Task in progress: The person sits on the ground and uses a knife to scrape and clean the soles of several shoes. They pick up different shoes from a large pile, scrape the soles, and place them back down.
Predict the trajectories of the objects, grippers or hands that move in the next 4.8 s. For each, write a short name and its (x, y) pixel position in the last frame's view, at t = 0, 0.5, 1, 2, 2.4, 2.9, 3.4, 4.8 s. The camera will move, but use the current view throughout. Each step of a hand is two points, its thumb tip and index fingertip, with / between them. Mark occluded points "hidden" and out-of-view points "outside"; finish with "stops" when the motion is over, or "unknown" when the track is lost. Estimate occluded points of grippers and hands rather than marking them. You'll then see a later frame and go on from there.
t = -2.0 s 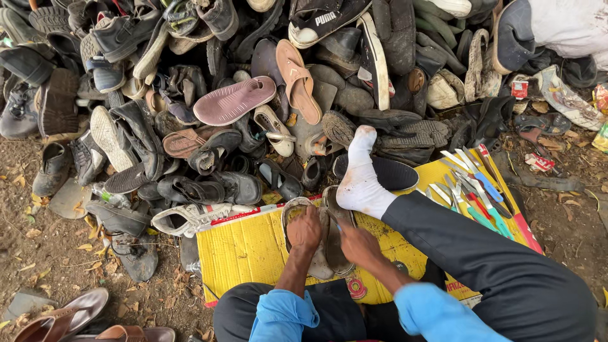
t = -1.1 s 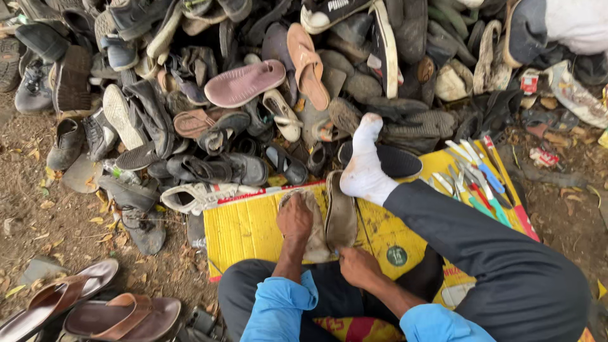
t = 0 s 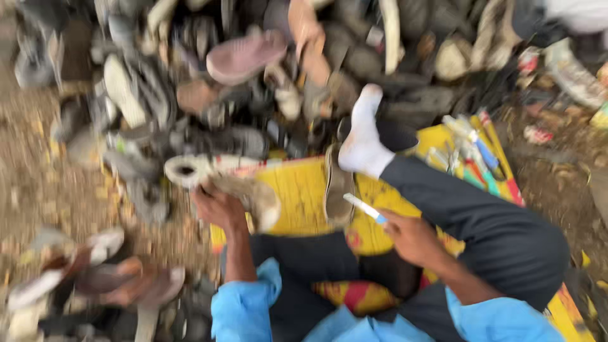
blue-handled knife: (367, 209) (351, 220) (343, 209) (376, 207) (380, 199) (377, 195) (371, 195) (352, 209)
beige fabric shoe upper: (245, 197) (300, 202) (283, 196) hidden hidden hidden hidden hidden
beige shoe sole: (338, 186) (338, 186) (338, 186) (338, 186) (360, 201) outside hidden hidden
small black shoe: (283, 139) (283, 139) (283, 139) (283, 139) (283, 139) (283, 139) (293, 140) (322, 184)
left hand: (211, 193)/(207, 194) (330, 189)/(306, 177) (308, 191)/(303, 180) (343, 215)/(337, 224) (348, 218)/(348, 222) (143, 131)/(137, 122) (316, 158)/(291, 147) (325, 192)/(323, 190)
right hand: (388, 232)/(383, 220) (356, 228)/(354, 216) (350, 223)/(348, 209) (375, 222)/(381, 211) (377, 215)/(381, 207) (374, 210)/(376, 200) (370, 212)/(372, 204) (358, 225)/(361, 214)

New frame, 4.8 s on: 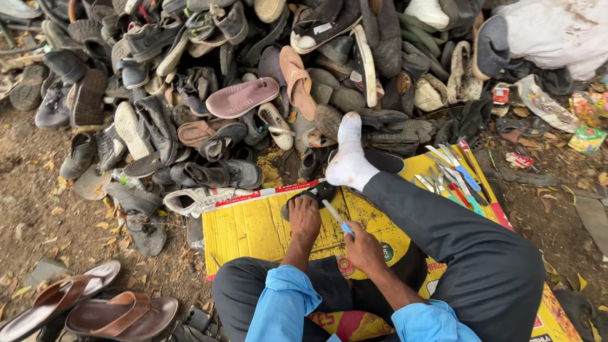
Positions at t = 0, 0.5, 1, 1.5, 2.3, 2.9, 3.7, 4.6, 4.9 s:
blue-handled knife: (339, 219) (333, 215) (328, 209) (322, 203) (322, 224) (315, 228) (308, 238) (313, 198) (316, 196)
left hand: (314, 207)/(313, 205) (318, 208)/(314, 204) (317, 208)/(315, 206) (316, 209)/(315, 207) (314, 209)/(311, 203) (315, 210)/(313, 205) (312, 208)/(308, 203) (304, 206)/(300, 204) (305, 208)/(300, 207)
right hand: (346, 234)/(348, 224) (341, 228)/(343, 217) (336, 211)/(337, 208) (331, 216)/(331, 209) (326, 234)/(321, 231) (318, 239)/(313, 238) (307, 241)/(307, 243) (325, 206)/(322, 201) (325, 208)/(318, 196)

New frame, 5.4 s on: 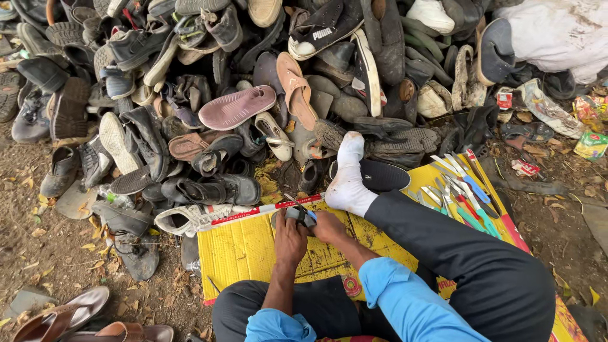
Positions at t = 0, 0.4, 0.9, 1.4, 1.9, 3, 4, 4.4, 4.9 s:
blue-handled knife: (311, 215) (308, 215) (314, 216) (313, 212) (340, 220) (364, 253) (337, 250) (338, 254) (335, 268)
small black shoe: (298, 219) (305, 218) (309, 220) (311, 220) (307, 220) (329, 214) (321, 221) (324, 223) (329, 226)
small dark shoe upper piece with grey lining: hidden hidden (298, 215) (302, 218) (240, 220) hidden hidden hidden hidden
left hand: (300, 225)/(294, 218) (297, 218)/(292, 214) (299, 226)/(289, 206) (298, 226)/(300, 209) (243, 227)/(224, 217) (340, 224)/(338, 224) (327, 220)/(320, 231) (327, 220)/(328, 229) (317, 216)/(326, 213)
right hand: (309, 229)/(314, 223) (313, 225)/(313, 214) (311, 229)/(311, 219) (316, 227)/(314, 214) (333, 234)/(331, 226) (374, 263)/(363, 261) (338, 253)/(341, 254) (342, 259)/(340, 251) (335, 277)/(336, 275)

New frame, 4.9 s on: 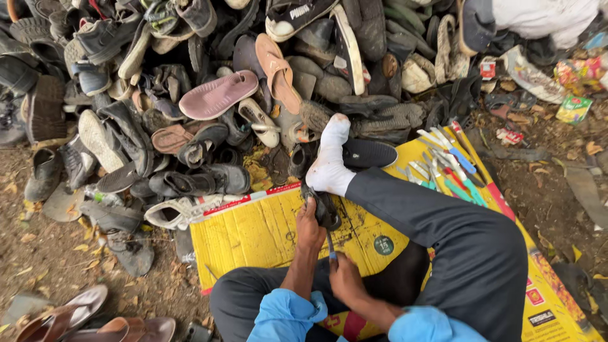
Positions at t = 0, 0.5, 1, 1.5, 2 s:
blue-handled knife: (331, 247) (333, 244) (344, 227) (336, 211) (330, 217)
small black shoe: (322, 207) (324, 209) (311, 230) (302, 223) (294, 222)
left hand: (310, 198)/(318, 194) (320, 228)/(326, 217) (329, 222)/(331, 219) (322, 203)/(325, 202) (316, 202)/(313, 201)
right hand: (331, 256)/(333, 254) (334, 254)/(332, 252) (349, 232)/(349, 228) (342, 219)/(343, 217) (336, 225)/(338, 224)

